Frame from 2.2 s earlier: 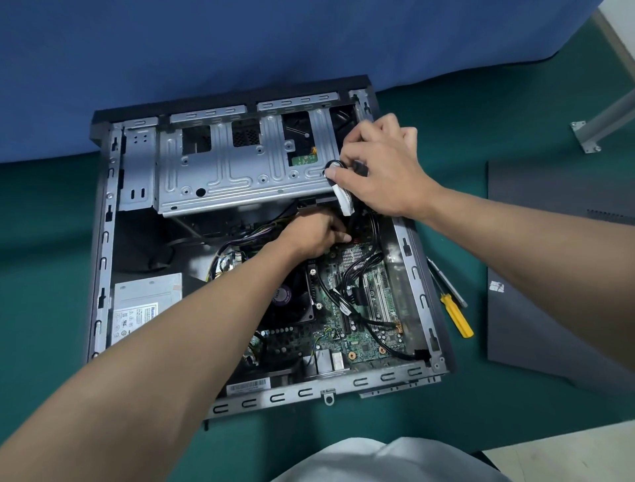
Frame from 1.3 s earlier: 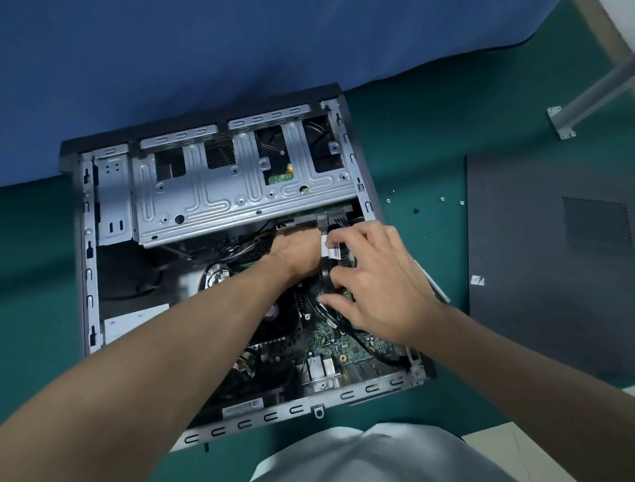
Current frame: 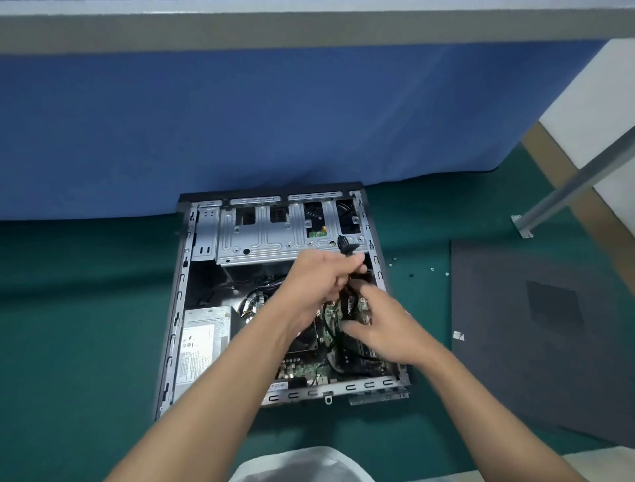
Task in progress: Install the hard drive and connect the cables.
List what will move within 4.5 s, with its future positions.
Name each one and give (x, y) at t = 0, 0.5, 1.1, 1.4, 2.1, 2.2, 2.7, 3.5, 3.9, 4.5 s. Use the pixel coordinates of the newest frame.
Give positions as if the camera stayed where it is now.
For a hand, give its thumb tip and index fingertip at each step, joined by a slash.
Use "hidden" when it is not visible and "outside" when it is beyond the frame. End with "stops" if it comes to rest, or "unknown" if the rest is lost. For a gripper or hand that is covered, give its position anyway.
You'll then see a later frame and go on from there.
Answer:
black SATA cable with white tag: (347, 260) (346, 246) (312, 245) (334, 301) (348, 301) stops
multicolored power cable bundle: (260, 290) (260, 290) (260, 290) (260, 290) (260, 290) (260, 290) (284, 297) (280, 301) stops
left hand: (361, 253)/(357, 279) (347, 265)/(358, 297) (293, 197)/(298, 216) (331, 270)/(317, 278) (315, 346)/(310, 344) (285, 316)/(280, 316) (272, 320)/(284, 291) (273, 286)/(272, 279) (271, 284)/(272, 269) (266, 287)/(266, 273)
right hand: (341, 318)/(335, 289) (358, 215)/(349, 224) (281, 310)/(287, 317) (344, 204)/(337, 224) (299, 249)/(308, 269) (293, 268)/(305, 280) (290, 274)/(294, 281) (295, 283)/(301, 290) (294, 279)/(300, 286) (297, 284)/(300, 289)

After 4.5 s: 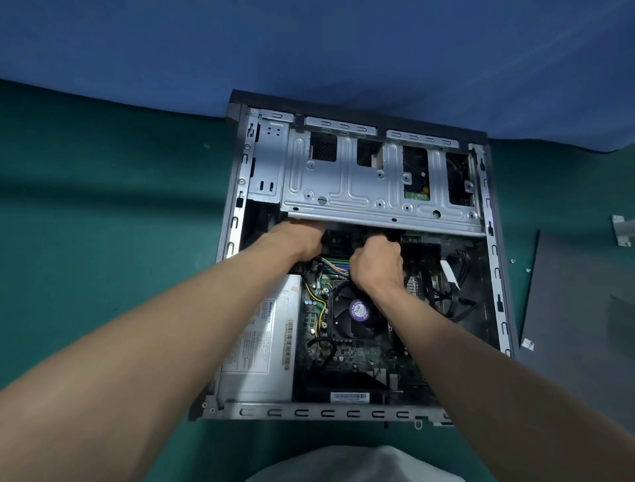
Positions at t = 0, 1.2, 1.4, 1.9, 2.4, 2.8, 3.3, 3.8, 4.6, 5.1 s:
left hand: (323, 245)/(321, 225) (332, 258)/(324, 227) (332, 257)/(323, 235) (332, 257)/(322, 244) (326, 253)/(325, 244) (328, 256)/(329, 234) (327, 248)/(334, 231) (331, 251)/(335, 229) (325, 245)/(329, 229) (324, 247)/(327, 238)
right hand: (365, 251)/(364, 257) (360, 239)/(364, 249) (363, 239)/(370, 245) (356, 235)/(369, 240) (360, 229)/(373, 227) (361, 236)/(365, 241) (354, 230)/(367, 221) (350, 230)/(366, 216) (364, 241)/(363, 220) (363, 244)/(358, 217)

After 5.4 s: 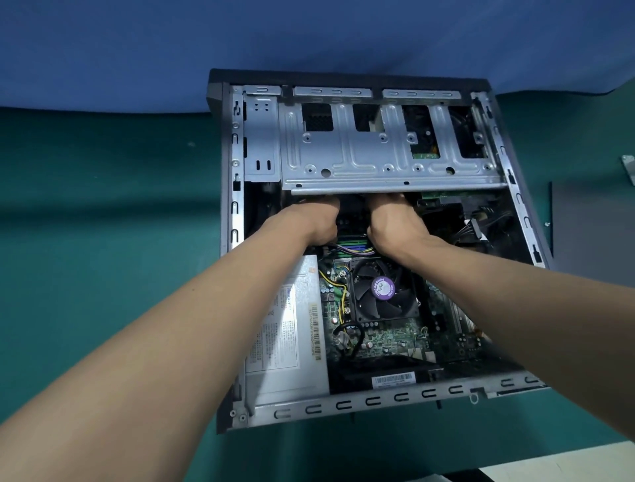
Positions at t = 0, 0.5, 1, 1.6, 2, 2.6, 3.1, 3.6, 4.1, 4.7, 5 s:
black SATA cable with white tag: (476, 237) (476, 237) (476, 237) (491, 257) (469, 225) (480, 245) stops
multicolored power cable bundle: (352, 250) (347, 257) (349, 240) (341, 238) (347, 236) stops
left hand: (330, 231)/(334, 213) (347, 225)/(362, 209) (432, 175)/(438, 209) (482, 169)/(441, 205) (471, 172)/(443, 187) (465, 180)/(454, 176) (467, 182)/(474, 169) (464, 186)/(468, 170) (460, 189)/(474, 172) (468, 188)/(457, 184) (462, 190)/(433, 193)
right hand: (377, 222)/(366, 201) (372, 238)/(365, 224) (513, 227)/(499, 216) (505, 204)/(492, 206) (461, 268)/(462, 266) (493, 141)/(489, 157) (489, 143)/(491, 168) (488, 143)/(494, 169) (489, 142)/(496, 168) (538, 184)/(527, 184) (547, 221)/(534, 217)

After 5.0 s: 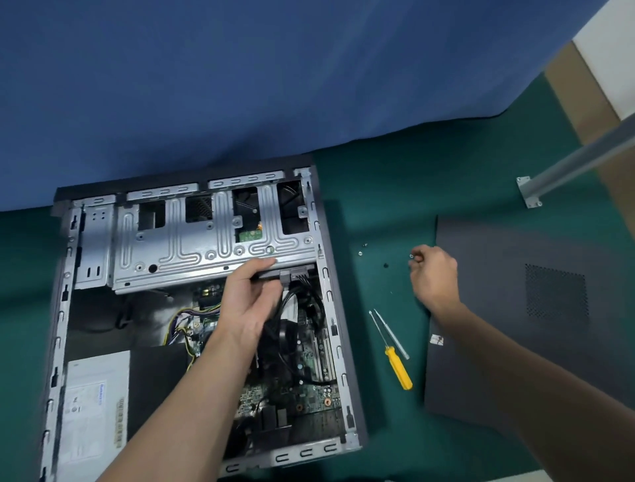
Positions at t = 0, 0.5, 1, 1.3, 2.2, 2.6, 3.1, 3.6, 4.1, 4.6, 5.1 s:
yellow-handled screwdriver: (393, 357) (393, 357) (393, 357) (393, 357) (393, 357) (393, 357) (393, 357) (393, 357) (393, 357) (394, 361) (378, 267)
small silver screw: (412, 256) (408, 255) (337, 213) (266, 201) (242, 212) (232, 217) (233, 224) stops
left hand: (280, 267)/(260, 269) (280, 265)/(266, 265) (282, 265)/(272, 262) (283, 266)/(272, 263) (282, 262)/(273, 251) (283, 262)/(283, 247) (282, 261)/(282, 246) (282, 262)/(285, 243) (282, 259)/(267, 256) (280, 265)/(258, 272) (280, 268)/(256, 277)
right hand: (420, 262)/(413, 257) (415, 257)/(411, 258) (333, 212)/(336, 204) (266, 201)/(266, 201) (247, 207)/(242, 209) (232, 211)/(235, 213) (234, 222)/(230, 222) (239, 216)/(237, 223) (353, 221)/(349, 223) (382, 349)/(402, 339) (371, 269)/(382, 270)

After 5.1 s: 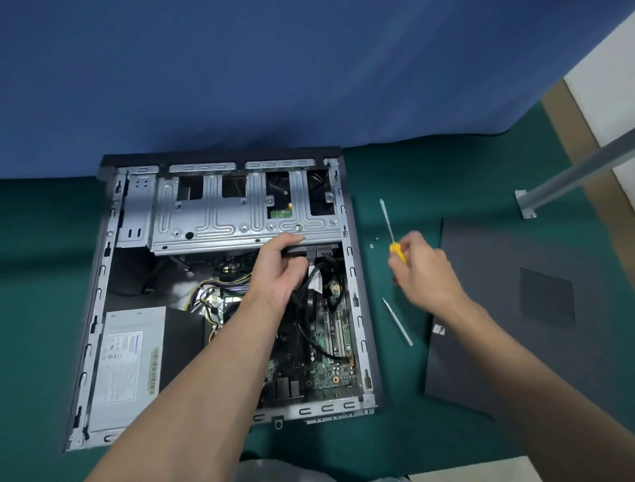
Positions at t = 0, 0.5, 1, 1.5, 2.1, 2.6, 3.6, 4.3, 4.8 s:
yellow-handled screwdriver: (397, 250) (282, 157) (263, 163) (262, 160) (245, 164) (249, 178) (241, 169) (243, 168) (242, 161)
left hand: (306, 246)/(285, 251) (309, 242)/(297, 240) (309, 241)/(307, 232) (310, 240)/(308, 230) (309, 239)/(310, 225) (308, 238)/(309, 223) (309, 241)/(311, 225) (308, 241)/(308, 228) (308, 240)/(305, 229)
right hand: (389, 253)/(398, 256) (278, 151)/(292, 158) (264, 159)/(275, 163) (262, 161)/(276, 159) (241, 139)/(270, 128) (240, 146)/(251, 126) (232, 148)/(261, 133) (233, 141)/(266, 137) (254, 142)/(262, 131)

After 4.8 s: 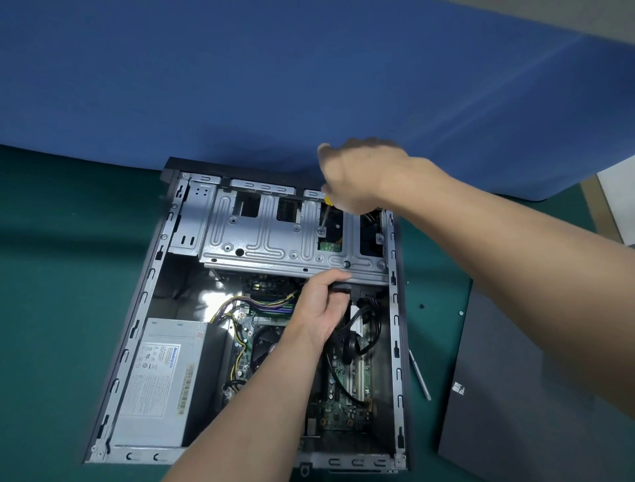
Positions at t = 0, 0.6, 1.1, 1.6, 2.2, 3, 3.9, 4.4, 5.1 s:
yellow-handled screwdriver: (328, 201) (329, 207) (326, 214) (330, 198) (338, 210) (329, 216) (324, 215) (325, 213) (390, 184)
left hand: (354, 278)/(359, 269) (354, 280)/(358, 268) (354, 279)/(357, 269) (354, 278)/(355, 269) (353, 277)/(353, 270) (354, 279)/(353, 270) (355, 278)/(356, 269) (352, 278)/(343, 274) (352, 280)/(340, 278)
right hand: (330, 178)/(343, 170) (326, 181)/(340, 182) (322, 195)/(335, 181) (334, 186)/(345, 178) (331, 191)/(358, 197) (333, 196)/(352, 196) (329, 191)/(340, 199) (334, 184)/(343, 199) (387, 177)/(403, 203)

